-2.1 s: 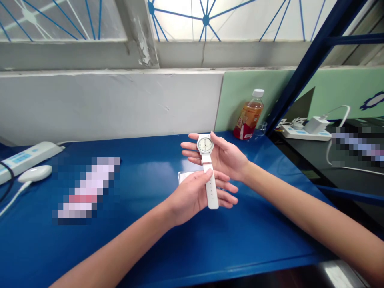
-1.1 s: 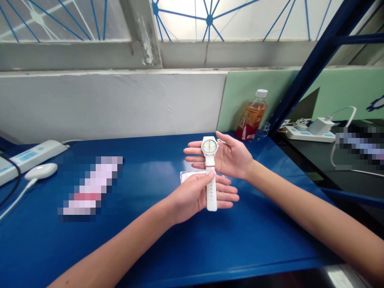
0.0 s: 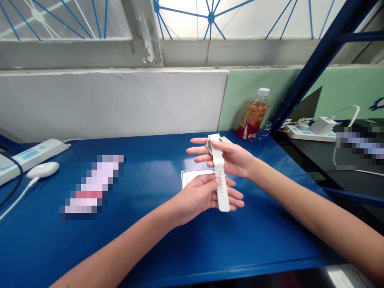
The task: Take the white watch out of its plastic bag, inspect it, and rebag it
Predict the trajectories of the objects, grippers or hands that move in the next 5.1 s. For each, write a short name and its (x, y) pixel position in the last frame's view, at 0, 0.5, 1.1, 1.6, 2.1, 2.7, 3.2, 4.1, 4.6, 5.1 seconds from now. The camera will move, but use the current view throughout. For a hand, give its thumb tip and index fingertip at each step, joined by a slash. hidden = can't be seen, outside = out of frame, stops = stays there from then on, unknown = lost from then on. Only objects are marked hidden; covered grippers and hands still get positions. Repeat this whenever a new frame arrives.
white wristwatch: (217, 151) (215, 150) (215, 150) (214, 151) (214, 150) (216, 151) (226, 137) (210, 161) (214, 160) (214, 162)
left hand: (227, 177)/(236, 185) (227, 175)/(230, 183) (225, 175)/(230, 180) (227, 175)/(231, 181) (222, 175)/(229, 179) (219, 175)/(229, 180) (200, 160)/(218, 168) (228, 174)/(231, 184) (222, 170)/(229, 181) (225, 174)/(233, 183)
right hand: (207, 142)/(192, 141) (210, 133)/(192, 138) (207, 152)/(192, 146) (213, 133)/(191, 146) (222, 124)/(192, 144) (218, 132)/(193, 141) (232, 116)/(230, 122) (202, 145)/(203, 152) (224, 120)/(195, 135) (222, 121)/(191, 138)

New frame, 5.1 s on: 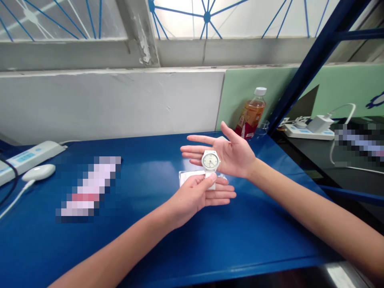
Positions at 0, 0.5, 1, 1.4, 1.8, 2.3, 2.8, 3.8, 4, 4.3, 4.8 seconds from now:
white wristwatch: (211, 162) (210, 163) (208, 159) (202, 156) (215, 170) (226, 168) (219, 171) (217, 171) (217, 171) hidden hidden
clear plastic bag with white insert: (192, 176) (192, 176) (192, 176) (192, 176) (192, 176) (207, 178) stops
left hand: (222, 174)/(230, 184) (219, 173)/(229, 184) (217, 167)/(221, 176) (196, 165)/(199, 155) (209, 179)/(210, 159) (209, 192)/(208, 170) (208, 189)/(207, 170) (210, 187)/(208, 170) (210, 187)/(209, 170) (210, 186)/(209, 169) (210, 187)/(208, 167)
right hand: (218, 122)/(188, 139) (221, 121)/(189, 140) (222, 120)/(191, 139) (221, 149)/(210, 147) (221, 168)/(216, 164) (234, 160)/(230, 164) (222, 170)/(218, 168) (225, 171)/(217, 169) (225, 173)/(216, 170) (219, 184)/(210, 156) (222, 175)/(212, 161)

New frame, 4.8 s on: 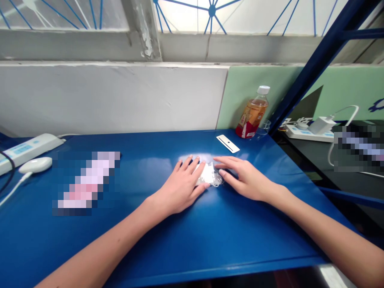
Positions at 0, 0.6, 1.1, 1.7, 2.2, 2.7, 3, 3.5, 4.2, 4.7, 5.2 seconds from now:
white wristwatch: hidden hidden hidden hidden hidden hidden hidden (218, 169) (213, 180) (214, 176) (211, 177)
clear plastic bag with white insert: (208, 174) (206, 174) (206, 175) (205, 174) (203, 175) (208, 179) (208, 169) (215, 176) (213, 188) (212, 184) (211, 183)
left hand: (208, 185)/(207, 164) (209, 184)/(203, 163) (208, 184)/(204, 164) (206, 183)/(205, 165) (208, 185)/(201, 162) (209, 191)/(206, 165) (195, 180)/(203, 156) (189, 170)/(197, 152) (211, 202)/(212, 174) (201, 179)/(202, 169) (201, 177)/(199, 160)
right hand: (221, 173)/(211, 159) (216, 181)/(205, 168) (214, 192)/(208, 169) (212, 179)/(205, 170) (222, 168)/(212, 163) (220, 172)/(210, 172) (226, 166)/(217, 164) (225, 155)/(223, 162) (218, 172)/(213, 167) (215, 188)/(210, 162) (214, 187)/(209, 162)

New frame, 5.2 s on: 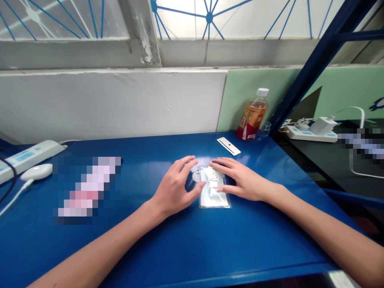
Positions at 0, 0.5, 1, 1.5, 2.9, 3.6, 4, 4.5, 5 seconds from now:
white wristwatch: (213, 181) (211, 180) (210, 177) stops
clear plastic bag with white insert: (213, 187) (212, 186) (211, 184) (211, 184) (211, 184) (208, 177) stops
left hand: (203, 182)/(200, 164) (211, 204)/(204, 167) (208, 208)/(204, 165) (208, 207)/(204, 165) (208, 204)/(203, 164) (205, 189)/(202, 166) (204, 198)/(201, 167) stops
right hand: (217, 191)/(210, 165) (222, 205)/(213, 162) (225, 206)/(215, 161) (225, 206)/(215, 160) (224, 205)/(217, 159) (220, 182)/(216, 158) (223, 189)/(215, 166) stops

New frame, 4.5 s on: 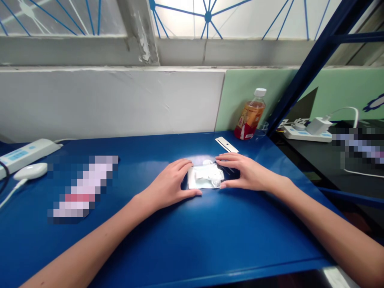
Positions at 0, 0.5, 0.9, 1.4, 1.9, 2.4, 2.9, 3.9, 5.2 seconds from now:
left hand: (202, 195)/(196, 166) (202, 194)/(196, 167) (202, 193)/(197, 164) (200, 192)/(200, 166) (196, 179)/(207, 167) (199, 182)/(198, 153) (203, 191)/(199, 166) (201, 195)/(194, 165) (203, 193)/(204, 171)
right hand: (221, 189)/(215, 162) (221, 191)/(214, 164) (221, 190)/(212, 165) (226, 194)/(215, 165) (224, 175)/(212, 173) (221, 167)/(217, 165) (220, 173)/(213, 167) (225, 191)/(218, 165) (221, 177)/(209, 174)

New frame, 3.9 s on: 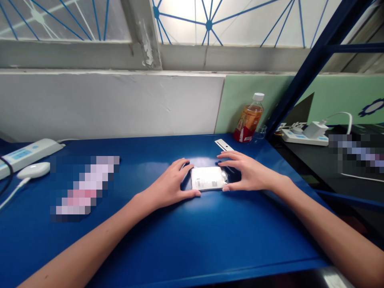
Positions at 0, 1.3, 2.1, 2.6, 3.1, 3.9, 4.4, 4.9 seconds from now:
white wristwatch: hidden hidden hidden (222, 175) (217, 172) (236, 157) (238, 166) (202, 146)
clear plastic bag with white insert: (208, 178) (205, 182) (204, 182) (204, 180) (202, 176) (204, 178) (205, 178) (185, 171)
left hand: (200, 196)/(194, 166) (202, 194)/(203, 172) (204, 195)/(199, 169) (203, 192)/(203, 172) (200, 187)/(198, 166) (200, 189)/(198, 170) (202, 192)/(202, 165) (215, 159)/(221, 177)
right hand: (224, 192)/(217, 167) (220, 178)/(208, 175) (221, 175)/(217, 177) (215, 185)/(210, 178) (221, 179)/(217, 170) (226, 160)/(232, 162) (233, 145)/(221, 149) (201, 123)/(186, 123)

